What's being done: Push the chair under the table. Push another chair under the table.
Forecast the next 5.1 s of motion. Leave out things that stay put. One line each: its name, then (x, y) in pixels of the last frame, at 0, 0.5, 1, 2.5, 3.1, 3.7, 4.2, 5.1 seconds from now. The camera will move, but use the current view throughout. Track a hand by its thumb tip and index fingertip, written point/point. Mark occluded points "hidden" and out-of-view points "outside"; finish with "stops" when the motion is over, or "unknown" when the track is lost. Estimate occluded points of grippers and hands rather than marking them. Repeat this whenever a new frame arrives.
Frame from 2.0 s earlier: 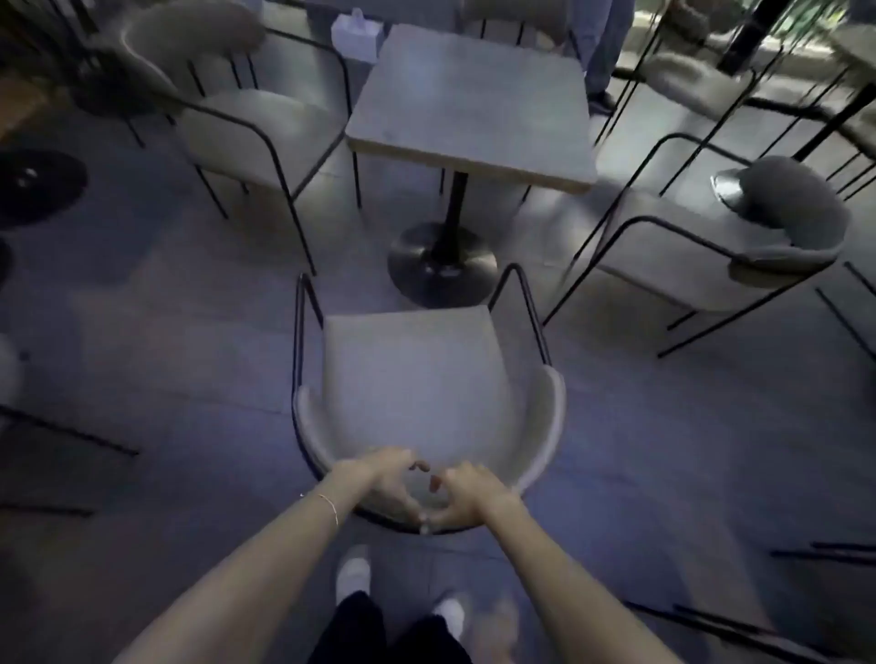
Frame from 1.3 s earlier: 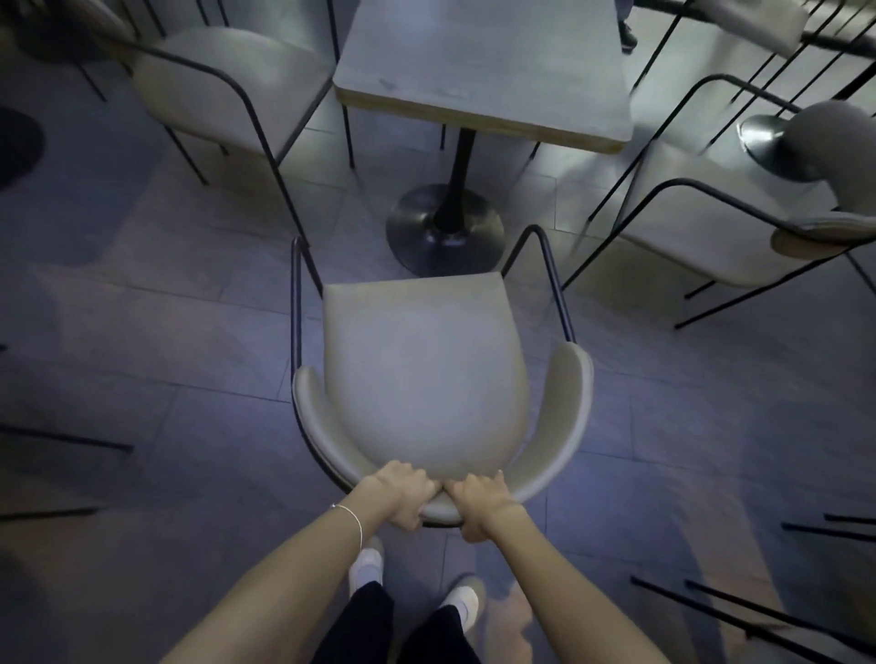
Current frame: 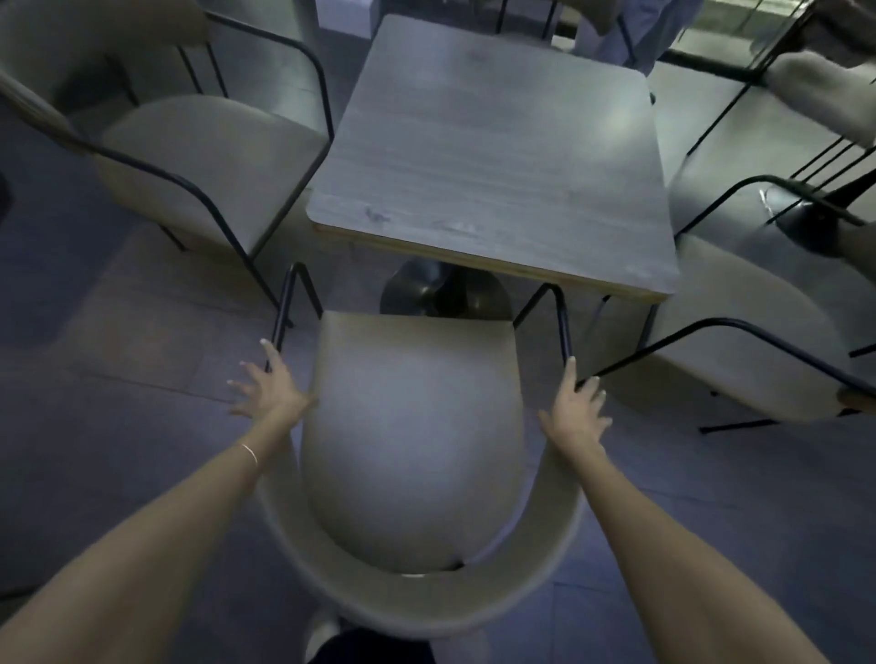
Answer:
beige padded chair with black metal arms: (418, 445) (414, 441) (416, 433) (544, 404) stops
beige padded chair with black metal arms: (760, 326) (760, 326) (760, 326) (760, 326) (760, 326) (760, 326) (764, 330) (719, 288)
left hand: (321, 400)/(264, 342) (283, 411)/(270, 345) (293, 380)/(292, 311) (789, 392)/(764, 310) outside outside outside outside/(862, 308)
right hand: (543, 413)/(575, 364) (556, 430)/(584, 374) (554, 457)/(595, 400) (840, 423)/outside outside outside outside outside

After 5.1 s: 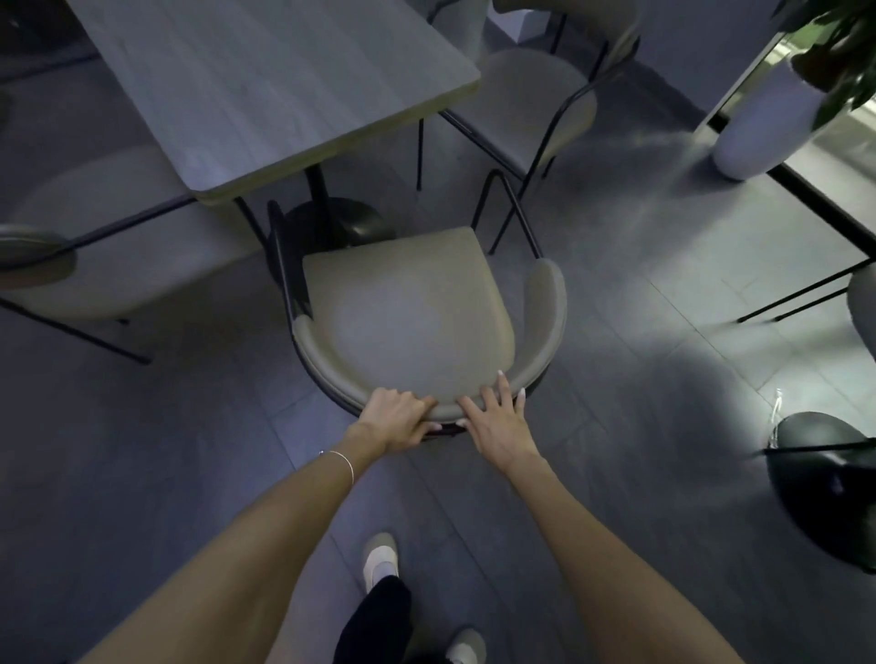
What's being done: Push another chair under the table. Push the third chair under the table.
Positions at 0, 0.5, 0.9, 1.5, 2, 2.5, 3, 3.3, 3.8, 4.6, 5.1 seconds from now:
beige padded chair with black metal arms: (413, 322) (401, 292) (408, 315) (418, 309) (426, 276) (466, 240) stops
beige padded chair with black metal arms: (531, 99) (531, 99) (531, 99) (531, 99) (531, 99) (531, 99) (531, 99) (531, 99) (531, 99) (531, 99) (536, 79)
left hand: (436, 417)/(425, 395) (424, 316)/(407, 307) (312, 281)/(268, 257) (328, 305)/(285, 281) (362, 284)/(313, 272) (400, 204)/(339, 190) (586, 26)/outside outside outside outside outside
right hand: (467, 437)/(470, 417) (445, 331)/(464, 320) (511, 258)/(528, 225) (517, 236)/(526, 219) (507, 185)/(510, 171) (496, 175)/(496, 137) (609, 30)/outside outside outside outside outside

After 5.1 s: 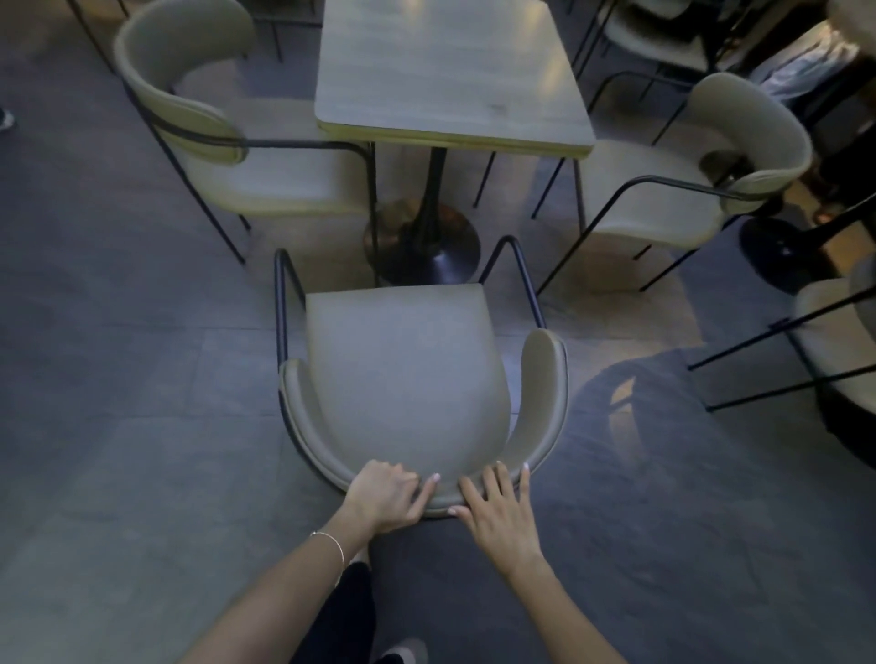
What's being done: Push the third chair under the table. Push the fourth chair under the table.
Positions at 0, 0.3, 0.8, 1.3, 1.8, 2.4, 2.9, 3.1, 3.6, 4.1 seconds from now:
beige padded chair with black metal arms: (411, 383) (412, 335) (410, 286) (415, 296) (414, 291) (462, 283) (471, 280) stops
left hand: (429, 481)/(388, 507) (419, 401)/(383, 423) (420, 325)/(392, 338) (324, 239)/(299, 205) (317, 247)/(292, 212) (368, 241)/(350, 210) (413, 231)/(390, 194) (500, 187)/(480, 139) (729, 148)/(707, 102) (791, 141)/(761, 116)
right hand: (455, 512)/(475, 514) (441, 426)/(463, 432) (432, 357)/(455, 367) (511, 248)/(526, 226) (515, 252)/(536, 222) (555, 258)/(579, 226) (550, 245)/(563, 212) (551, 215)/(563, 176) (778, 167)/(798, 125) (799, 155)/(797, 125)

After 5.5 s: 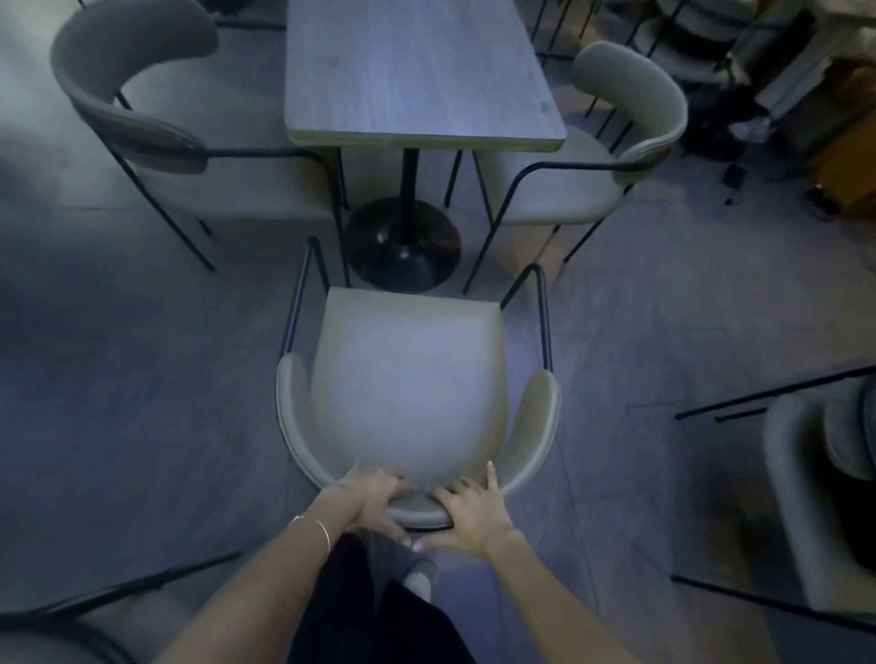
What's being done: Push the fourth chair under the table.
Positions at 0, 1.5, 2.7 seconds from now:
beige padded chair with black metal arms: (411, 390) (419, 308) (425, 312)
left hand: (409, 544)/(414, 486) (357, 250)/(321, 205) (348, 261)/(316, 232)
right hand: (419, 535)/(434, 491) (512, 264)/(542, 236) (532, 255)/(548, 248)

